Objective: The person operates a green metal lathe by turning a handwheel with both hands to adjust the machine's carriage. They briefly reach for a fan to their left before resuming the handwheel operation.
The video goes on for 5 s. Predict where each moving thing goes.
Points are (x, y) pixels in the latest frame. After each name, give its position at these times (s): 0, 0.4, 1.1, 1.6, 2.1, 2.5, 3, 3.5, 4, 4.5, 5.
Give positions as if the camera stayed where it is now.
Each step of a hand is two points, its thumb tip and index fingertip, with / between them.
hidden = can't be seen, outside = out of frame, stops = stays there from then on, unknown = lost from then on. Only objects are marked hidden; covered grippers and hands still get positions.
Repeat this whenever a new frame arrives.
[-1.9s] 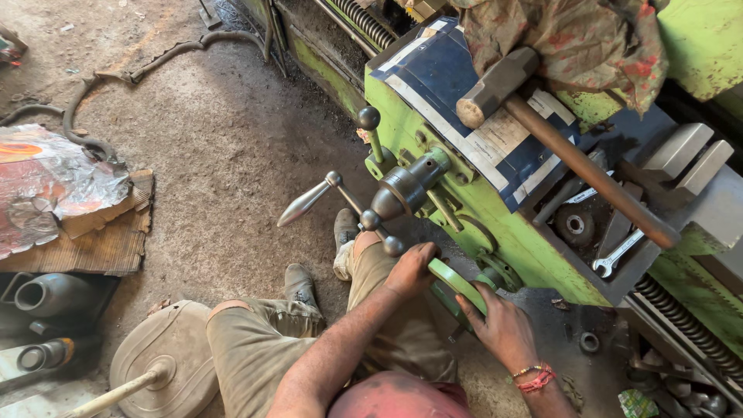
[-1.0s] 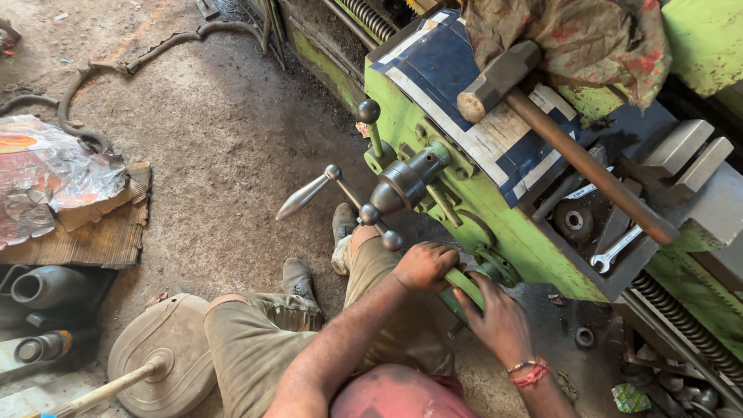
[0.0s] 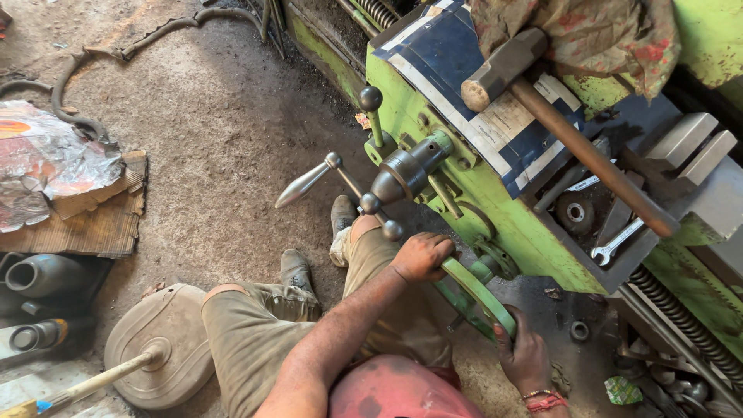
left hand: (452, 265)/(451, 251) (454, 261)/(449, 250) (444, 266)/(447, 249) (446, 263)/(445, 248) (444, 263)/(445, 247) (442, 263)/(444, 247) (442, 263)/(443, 246) (440, 264)/(443, 248) (439, 262)/(441, 246) stops
right hand: (497, 324)/(506, 306) (496, 323)/(506, 306) (494, 321)/(505, 305) (493, 320)/(505, 305) (494, 319)/(503, 306) (492, 317)/(503, 304) (491, 318)/(504, 302) (490, 316)/(504, 302) (489, 315)/(503, 300) (485, 314)/(499, 300) (483, 313)/(499, 298)

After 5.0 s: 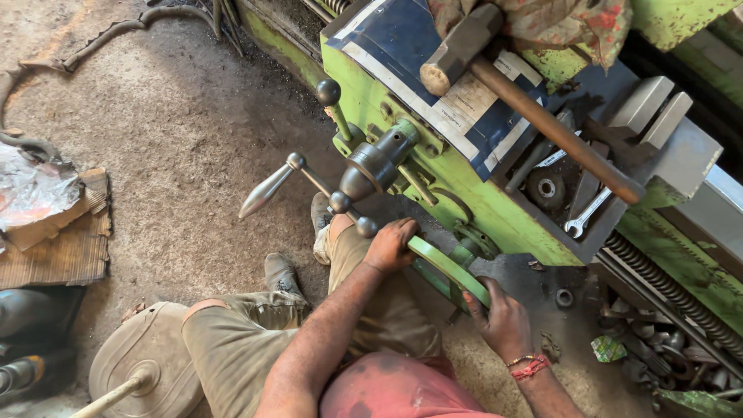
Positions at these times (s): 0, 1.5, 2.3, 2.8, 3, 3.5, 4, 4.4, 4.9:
left hand: (418, 247)/(416, 232) (419, 243)/(414, 231) (415, 243)/(411, 231) (413, 244)/(410, 229) (423, 259)/(424, 239) (435, 255)/(432, 241) stops
right hand: (466, 295)/(481, 278) (462, 290)/(478, 274) (459, 288)/(476, 273) (456, 286)/(474, 272) (455, 285)/(473, 270) (450, 283)/(470, 269) (469, 300)/(479, 276) stops

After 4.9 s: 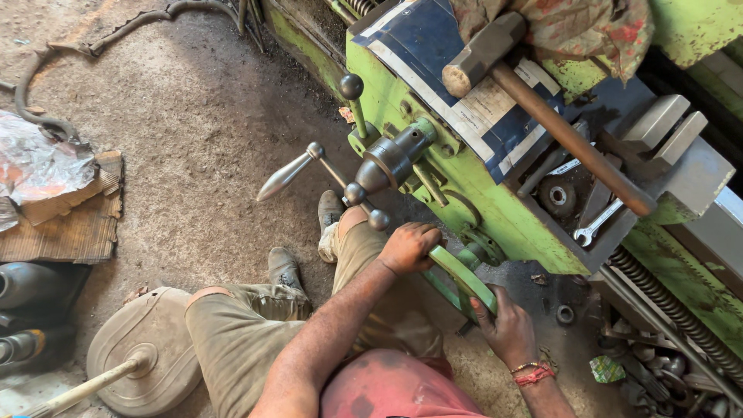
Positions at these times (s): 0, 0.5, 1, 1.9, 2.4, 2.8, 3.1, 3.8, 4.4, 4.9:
right hand: (473, 301)/(488, 288) (471, 300)/(485, 289) (470, 299)/(486, 286) (469, 296)/(484, 285) (468, 295)/(483, 283) (466, 294)/(482, 282) (466, 293)/(481, 282) stops

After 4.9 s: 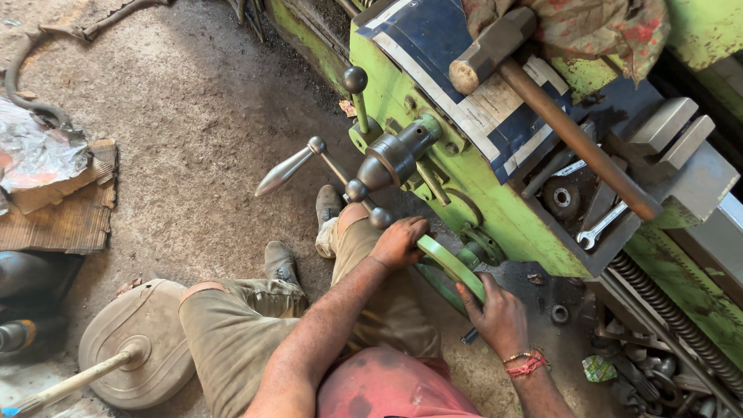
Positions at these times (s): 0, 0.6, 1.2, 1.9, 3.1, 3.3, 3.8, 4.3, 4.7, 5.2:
green lathe handwheel: (449, 273) (448, 273) (447, 271) (446, 270) (452, 272) (456, 273) (455, 273) (456, 273) (465, 283) (464, 281)
left hand: (424, 247)/(425, 233) (424, 247)/(424, 232) (424, 246)/(424, 230) (428, 241)/(422, 231) (441, 286)/(454, 241) (447, 292)/(457, 246) (453, 285)/(451, 241) (454, 285)/(438, 234) stops
right hand: (460, 289)/(479, 276) (459, 287)/(479, 276) (457, 285)/(476, 272) (455, 283)/(479, 269) (452, 283)/(473, 269) (456, 286)/(474, 271) (456, 291)/(470, 262) (454, 291)/(473, 259) (483, 307)/(493, 284) (481, 300)/(491, 291)

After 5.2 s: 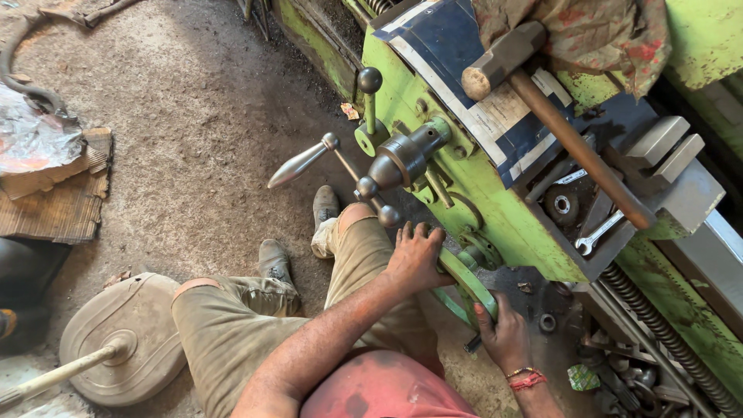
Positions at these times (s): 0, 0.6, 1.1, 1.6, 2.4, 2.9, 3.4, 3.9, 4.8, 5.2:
left hand: (452, 282)/(436, 235) (452, 280)/(435, 235) (451, 279)/(436, 234) (447, 277)/(435, 234) (444, 276)/(433, 234) (444, 274)/(433, 234) (443, 274)/(431, 232) stops
right hand: (477, 304)/(487, 296) (475, 303)/(487, 293) (473, 302)/(486, 293) (471, 301)/(485, 291) (468, 299)/(484, 288) (468, 298)/(483, 286) (467, 296)/(483, 284) stops

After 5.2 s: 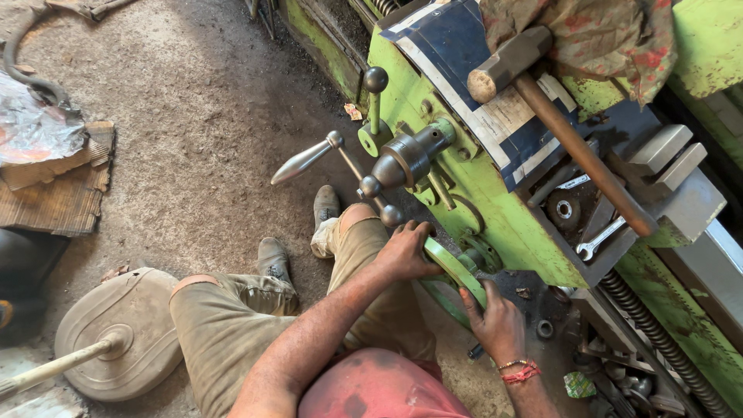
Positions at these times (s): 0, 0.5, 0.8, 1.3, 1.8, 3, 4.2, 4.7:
right hand: (463, 292)/(483, 281) (462, 291)/(481, 281) (461, 291)/(481, 281) (459, 290)/(481, 280) (458, 289)/(479, 277) (454, 286)/(477, 277) (447, 281)/(467, 271) (447, 280)/(467, 273)

